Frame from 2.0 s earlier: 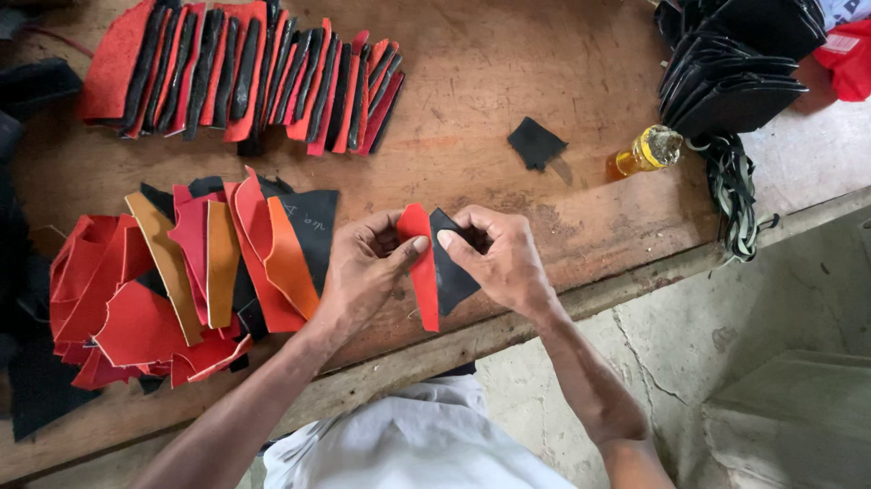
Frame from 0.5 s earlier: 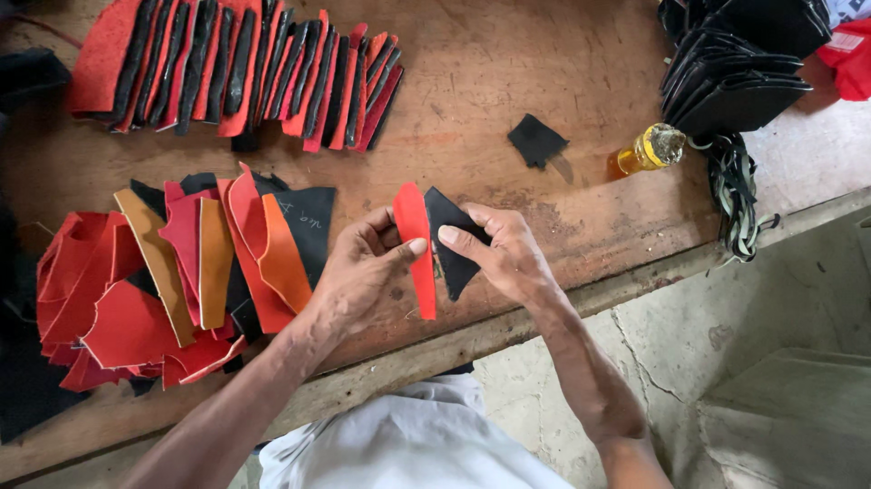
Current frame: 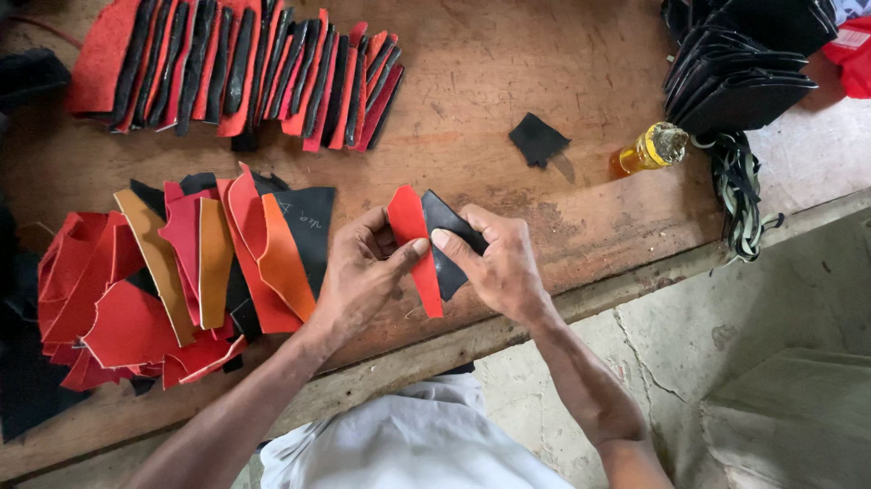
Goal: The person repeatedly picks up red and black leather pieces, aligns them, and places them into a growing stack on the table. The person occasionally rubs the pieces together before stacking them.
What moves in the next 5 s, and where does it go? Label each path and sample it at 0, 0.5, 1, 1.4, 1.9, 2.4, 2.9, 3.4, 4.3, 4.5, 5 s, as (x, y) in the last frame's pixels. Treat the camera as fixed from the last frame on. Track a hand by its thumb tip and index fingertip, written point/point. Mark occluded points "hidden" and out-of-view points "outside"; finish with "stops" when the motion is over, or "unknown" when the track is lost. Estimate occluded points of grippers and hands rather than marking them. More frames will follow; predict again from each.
tapered orange-red leather strip: (415, 244) (406, 226) (410, 226) (415, 201) (411, 201) (408, 204) (409, 198) (411, 201) (422, 244) (429, 239) (431, 236)
triangular black leather piece: (450, 242) (445, 222) (448, 219) (456, 203) (454, 201) (452, 203) (451, 197) (452, 204) (450, 244) (462, 243) (455, 224)
small black leather scrap: (538, 139) (538, 139) (538, 139) (538, 139) (538, 139) (538, 139) (538, 139) (538, 139) (538, 139) (537, 135) (477, 255)
left hand: (424, 243)/(424, 222) (420, 242)/(424, 216) (422, 246)/(420, 237) (421, 243)/(424, 216) (423, 248)/(427, 220) (424, 248)/(432, 227) (423, 251)/(429, 224) (419, 258)/(421, 242) (438, 272)/(421, 245) (423, 280)/(405, 210) (440, 315)/(428, 255)
right hand: (437, 236)/(456, 243) (444, 243)/(438, 227) (440, 239)/(448, 230) (449, 242)/(444, 238) (449, 243)/(447, 231) (448, 244)/(447, 231) (442, 248)/(441, 234) (434, 248)/(437, 245) (496, 227)/(495, 198) (518, 147)/(546, 114) (458, 262)/(474, 247)

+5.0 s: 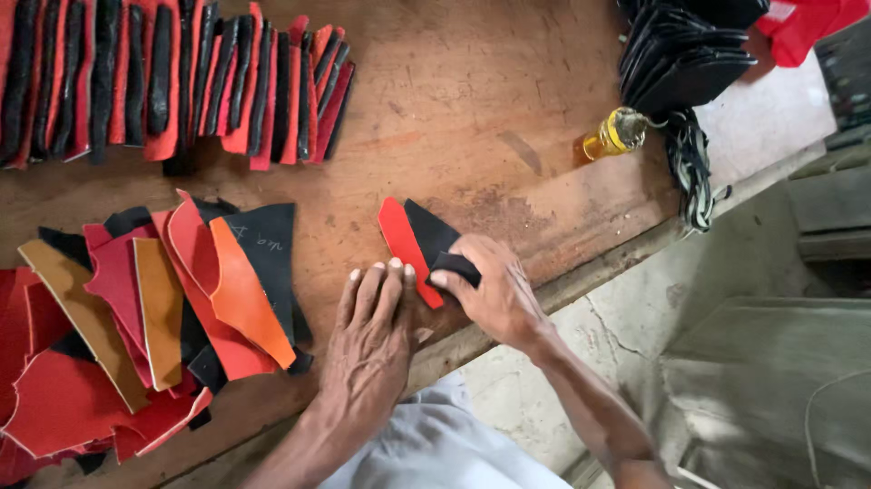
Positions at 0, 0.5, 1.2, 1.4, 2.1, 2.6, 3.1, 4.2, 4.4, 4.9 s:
tapered orange-red leather strip: (407, 249) (389, 254) (389, 251) (393, 253) (380, 245) (385, 246) (388, 245) (395, 246) stops
triangular black leather piece: (431, 234) (399, 225) (414, 229) (419, 230) (411, 227) (406, 225) (414, 226) stops
small black leather scrap: (457, 266) (428, 246) (398, 223) (451, 268) (396, 225) (426, 256) (444, 266) (483, 204) (466, 231) (453, 273)
right hand: (437, 273)/(452, 256) (415, 255)/(427, 243) (392, 227)/(405, 222) (421, 254)/(424, 235) (387, 232)/(397, 225) (407, 244)/(417, 236) (413, 253)/(427, 249) (472, 217)/(504, 173) (452, 242)/(467, 231) (435, 248)/(447, 238)

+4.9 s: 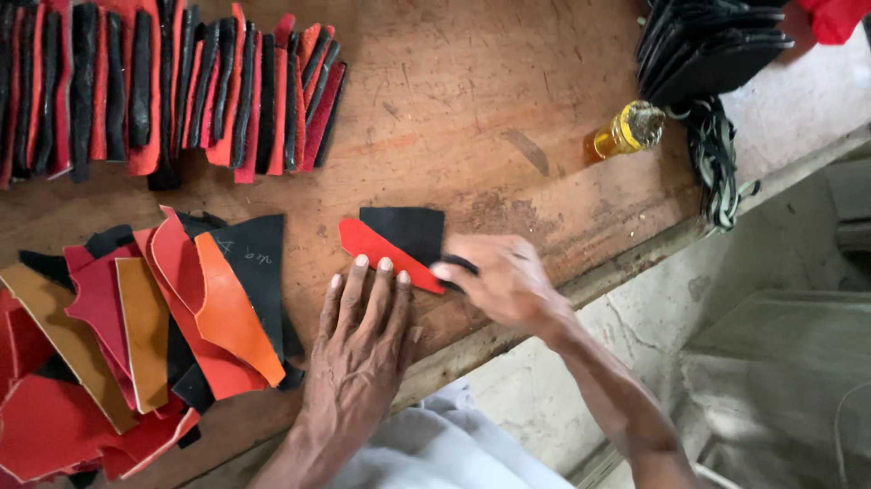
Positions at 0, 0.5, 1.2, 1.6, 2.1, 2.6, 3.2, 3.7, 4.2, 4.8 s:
tapered orange-red leather strip: (386, 251) (385, 253) (342, 282) (355, 288) (193, 257) (209, 273) stops
triangular black leather piece: (410, 230) (401, 227) (380, 281) (378, 280) (230, 266) (270, 313) stops
small black leather scrap: (456, 269) (430, 257) (503, 207) stops
rectangular crimson leather strip: (324, 114) (324, 114) (324, 114) (324, 114) (324, 114) (345, 116) (367, 118) (425, 154) (406, 227) (348, 196)
angular black leather panel: hidden hidden hidden hidden hidden hidden (369, 130) (420, 148) (394, 248) (462, 203)
left hand: (414, 327)/(401, 273) (413, 330)/(401, 274) (371, 378)/(379, 339) (282, 364)/(248, 310) (289, 368)/(257, 306) (350, 99)/(348, 17) (351, 78)/(356, 33) (409, 137)/(428, 128) (390, 195)/(409, 181) (343, 190)/(343, 158)
right hand: (431, 249)/(444, 238) (422, 252)/(446, 249) (398, 231)/(407, 204) (359, 300)/(366, 229) (300, 229)/(275, 181) (353, 99)/(374, 51) (376, 101)/(388, 55) (434, 233)/(421, 220) (416, 213)/(433, 191) (469, 210)/(472, 201)

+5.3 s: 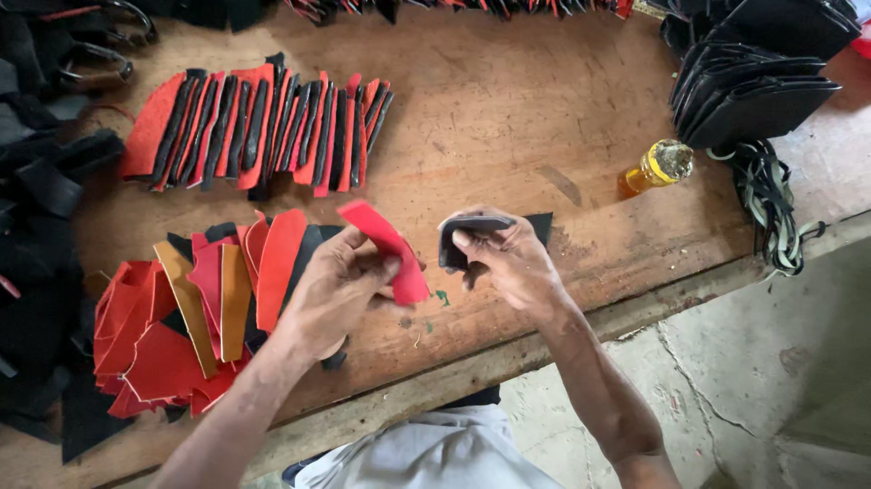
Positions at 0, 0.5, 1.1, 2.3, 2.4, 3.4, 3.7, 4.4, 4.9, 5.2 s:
rectangular crimson leather strip: (389, 249) (380, 205) (382, 203) (372, 197) (374, 193) (379, 196) (374, 198) (380, 201) (384, 208) (381, 209)
angular black leather panel: (463, 234) (446, 231) (432, 232) (416, 233) (417, 232) (421, 223) (420, 219) (417, 224) stops
left hand: (401, 261)/(404, 237) (400, 256)/(396, 235) (401, 256)/(397, 231) (392, 248)/(386, 223) (389, 245)/(383, 220) (384, 242)/(371, 215) (381, 239)/(365, 210) (382, 238)/(376, 208) (383, 237)/(381, 209) (388, 241)/(384, 215)
right hand: (458, 240)/(452, 229) (437, 249)/(443, 218) (427, 244)/(432, 215) (417, 231)/(420, 222) (414, 232)/(418, 227) (410, 230)/(407, 233) (411, 225)/(407, 228) (407, 228)/(410, 232) (413, 230)/(417, 239) (414, 231)/(410, 234)

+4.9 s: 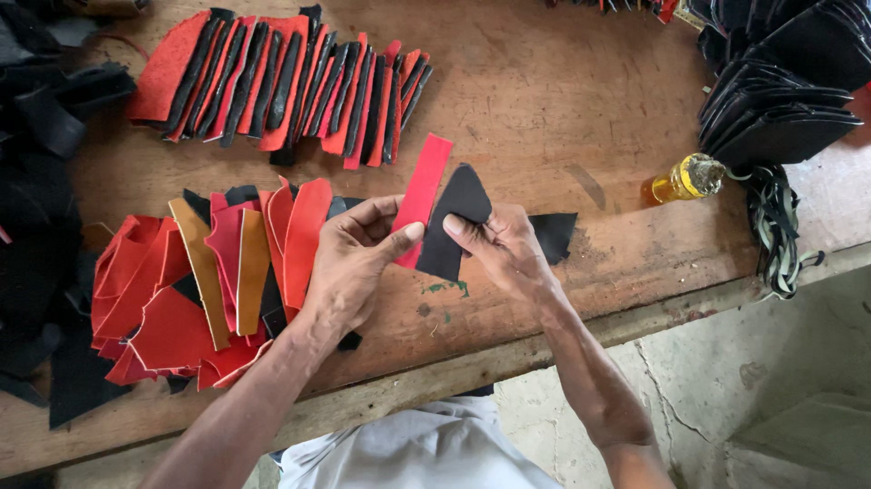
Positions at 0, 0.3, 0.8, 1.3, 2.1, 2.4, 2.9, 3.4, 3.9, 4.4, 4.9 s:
rectangular crimson leather strip: (421, 200) (420, 201) (419, 203) (413, 222) (416, 229) (417, 231) (417, 232) (421, 249) (416, 258) (415, 268) (418, 271)
angular black leather panel: (455, 219) (454, 223) (456, 221) (450, 233) (454, 233) (453, 233) (453, 235) (457, 251) (451, 261) (451, 273) (449, 274)
left hand: (417, 230)/(415, 200) (423, 235)/(420, 207) (421, 235)/(416, 204) (420, 236)/(420, 203) (425, 237)/(423, 206) (426, 238)/(425, 208) (428, 239)/(426, 212) (428, 247)/(426, 221) (425, 242)/(426, 212) (417, 240)/(416, 213) (423, 248)/(417, 213)
right hand: (447, 226)/(448, 236) (449, 227)/(442, 230) (450, 227)/(443, 233) (443, 233)/(445, 246) (447, 219)/(440, 200) (445, 219)/(441, 202) (444, 220)/(446, 216) (444, 224)/(456, 232) (441, 226)/(454, 236) (442, 225)/(442, 220) (438, 231)/(443, 222)

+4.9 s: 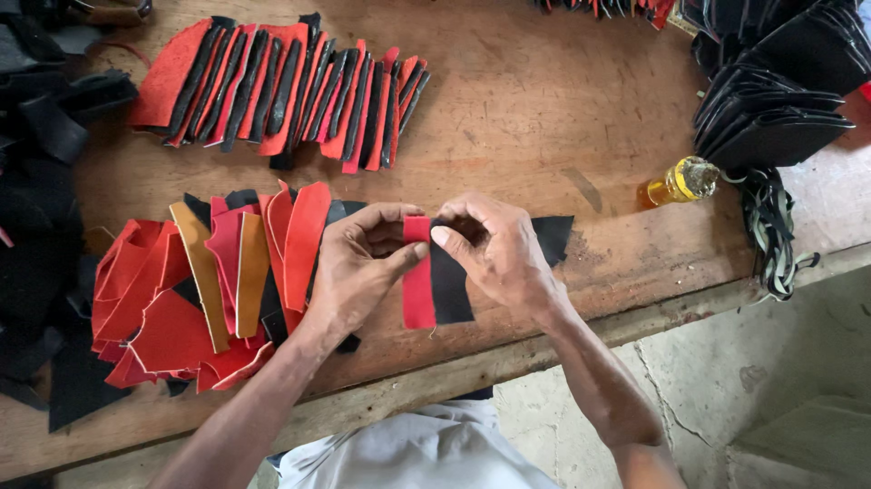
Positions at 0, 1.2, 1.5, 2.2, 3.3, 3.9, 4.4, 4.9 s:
rectangular crimson leather strip: (418, 272) (416, 273) (416, 278) (430, 280) (441, 237) (435, 231) (367, 239) hidden
angular black leather panel: (449, 274) (448, 277) (449, 282) (461, 277) (473, 236) (462, 231) (389, 256) (383, 286)
left hand: (423, 249)/(417, 215) (419, 236)/(420, 221) (420, 239)/(423, 230) (432, 249)/(438, 235) (441, 279)/(444, 258) (439, 275)/(434, 269) (368, 282)/(352, 214) (386, 234)/(382, 178)
right hand: (438, 233)/(442, 224) (439, 228)/(442, 229) (437, 232)/(443, 229) (448, 249)/(457, 253) (461, 257)/(457, 257) (445, 282)/(453, 271) (424, 315)/(419, 263) (449, 184)/(449, 168)

